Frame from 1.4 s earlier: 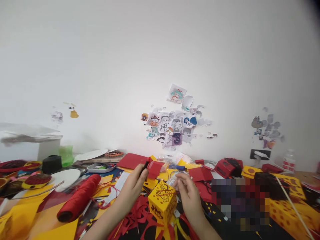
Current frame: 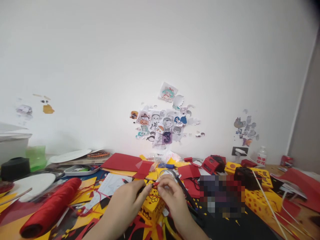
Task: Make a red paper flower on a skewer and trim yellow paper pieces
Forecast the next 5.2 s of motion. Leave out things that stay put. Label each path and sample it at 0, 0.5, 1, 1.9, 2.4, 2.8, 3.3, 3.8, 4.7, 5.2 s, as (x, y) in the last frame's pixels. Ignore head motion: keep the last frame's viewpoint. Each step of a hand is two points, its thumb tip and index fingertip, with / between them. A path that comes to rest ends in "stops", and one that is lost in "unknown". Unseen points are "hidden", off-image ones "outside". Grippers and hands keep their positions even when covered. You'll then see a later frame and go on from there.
black pen with red tip: (142, 189) (147, 194) (149, 193) (124, 184) (122, 190) (124, 187) hidden hidden (121, 190) (121, 190)
short red string: (159, 183) (162, 179) (156, 185) hidden hidden hidden hidden (145, 208) (140, 212) (143, 205)
left hand: (151, 183)/(147, 195) (155, 188)/(157, 199) (147, 185)/(152, 185) (113, 166)/(114, 187) (111, 170)/(120, 173) (118, 171)/(117, 179) unknown
right hand: (159, 187)/(159, 190) (164, 179)/(163, 182) (155, 190)/(151, 189) (150, 203)/(144, 192) (147, 208)/(140, 200) (146, 208)/(139, 198) (144, 210)/(136, 203) (143, 214)/(136, 205) stops

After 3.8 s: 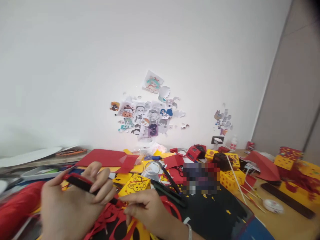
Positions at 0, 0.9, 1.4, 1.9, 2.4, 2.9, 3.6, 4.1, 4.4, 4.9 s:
black pen with red tip: hidden (94, 191) (95, 190) (94, 185) (124, 190) (122, 195) (121, 203) (128, 200) (127, 203) (117, 186)
short red string: (125, 205) (120, 210) (124, 201) (127, 194) hidden hidden (136, 187) (134, 186) stops
right hand: (122, 212)/(115, 203) (119, 213)/(113, 205) (121, 211)/(115, 203) (125, 201)/(121, 190) (130, 190)/(128, 187) (136, 188)/(138, 175) (134, 191)/(131, 181) (132, 194)/(132, 196) (131, 198)/(132, 198) (137, 187)/(137, 191)

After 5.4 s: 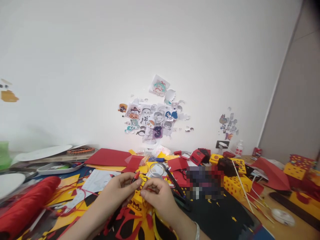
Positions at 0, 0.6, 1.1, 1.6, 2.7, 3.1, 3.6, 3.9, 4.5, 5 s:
black pen with red tip: (130, 185) (134, 188) (133, 185) (130, 185) (132, 188) (133, 186) (131, 186) (131, 190) (123, 208) (131, 191)
left hand: (146, 180)/(139, 185) (146, 186)/(143, 182) (144, 183)/(141, 185) (139, 182)/(137, 184) (142, 187)/(141, 191) (144, 184)/(139, 187) (142, 185)/(142, 184) (141, 187)/(138, 189) (142, 186)/(138, 194) (140, 189)/(136, 195)
right hand: (139, 192)/(142, 192) (140, 195)/(142, 182) (146, 184)/(145, 185) (145, 188)/(140, 192) (144, 185)/(142, 197) (146, 186)/(145, 190) (143, 191)/(142, 196) (142, 191)/(141, 195) (147, 192)/(145, 195) (148, 188)/(150, 195)

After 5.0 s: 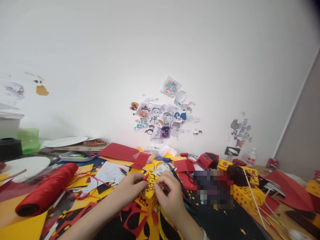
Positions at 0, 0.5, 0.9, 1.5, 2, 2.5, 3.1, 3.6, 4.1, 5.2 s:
short red string: (151, 183) (151, 183) (151, 183) (149, 186) (149, 185) (149, 184) (152, 178) stops
left hand: (149, 183)/(144, 188) (146, 183)/(141, 189) (147, 183)/(141, 189) (147, 189)/(143, 194) (149, 187)/(145, 192) (146, 190)/(144, 191) (148, 185)/(150, 182) (147, 179)/(146, 181) (153, 177)/(151, 183) (154, 173)/(148, 182)
right hand: (156, 184)/(157, 190) (150, 189)/(150, 194) (155, 186)/(153, 190) (150, 190)/(148, 189) (148, 190)/(149, 185) (149, 185)/(149, 185) (153, 177)/(153, 182) (151, 181)/(152, 184) (154, 179)/(154, 182) (154, 180)/(154, 182)

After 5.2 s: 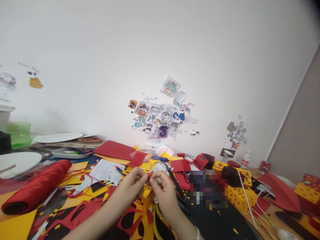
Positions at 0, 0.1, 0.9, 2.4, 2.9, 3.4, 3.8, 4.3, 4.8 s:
black pen with red tip: (141, 184) (136, 198) (140, 196) (139, 191) (133, 186) (135, 182) (144, 186) (140, 185) (142, 187)
short red string: (150, 175) (149, 177) (153, 179) (149, 179) (145, 177) (142, 183) (145, 180) (150, 178) (150, 177)
left hand: (151, 173)/(145, 181) (151, 172)/(144, 183) (153, 175)/(149, 179) (150, 170)/(147, 177) (141, 164)/(138, 171) (141, 171)/(141, 176) (147, 174)/(145, 182) (149, 182)/(151, 181) (148, 187)/(149, 185)
right hand: (150, 179)/(150, 181) (151, 178)/(151, 181) (153, 183)/(153, 187) (150, 184)/(150, 182) (153, 185)/(147, 184) (145, 188)/(144, 179) (153, 179)/(142, 179) (152, 177)/(150, 180) (153, 176)/(151, 180)

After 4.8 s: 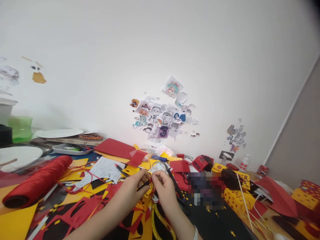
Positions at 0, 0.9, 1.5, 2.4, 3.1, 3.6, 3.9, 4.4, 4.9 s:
black pen with red tip: (142, 186) (141, 188) (141, 186) (132, 191) (129, 190) (130, 188) (135, 186) (138, 185) (135, 178)
short red string: (150, 176) hidden hidden (145, 177) (145, 174) (145, 173) (149, 172) (152, 174) (152, 175)
left hand: (149, 186)/(150, 184) (148, 186)/(148, 189) (145, 187)/(151, 184) (148, 170)/(142, 176) (143, 164)/(140, 172) (144, 165)/(143, 172) (147, 166)/(147, 173) (149, 170)/(149, 175) (151, 173)/(148, 175)
right hand: (153, 175)/(151, 179) (151, 176)/(150, 179) (153, 178)/(149, 181) (148, 182)/(147, 179) (147, 182)/(143, 175) (149, 182)/(143, 185) (151, 178)/(145, 179) (156, 172)/(152, 176) (157, 176)/(153, 181)

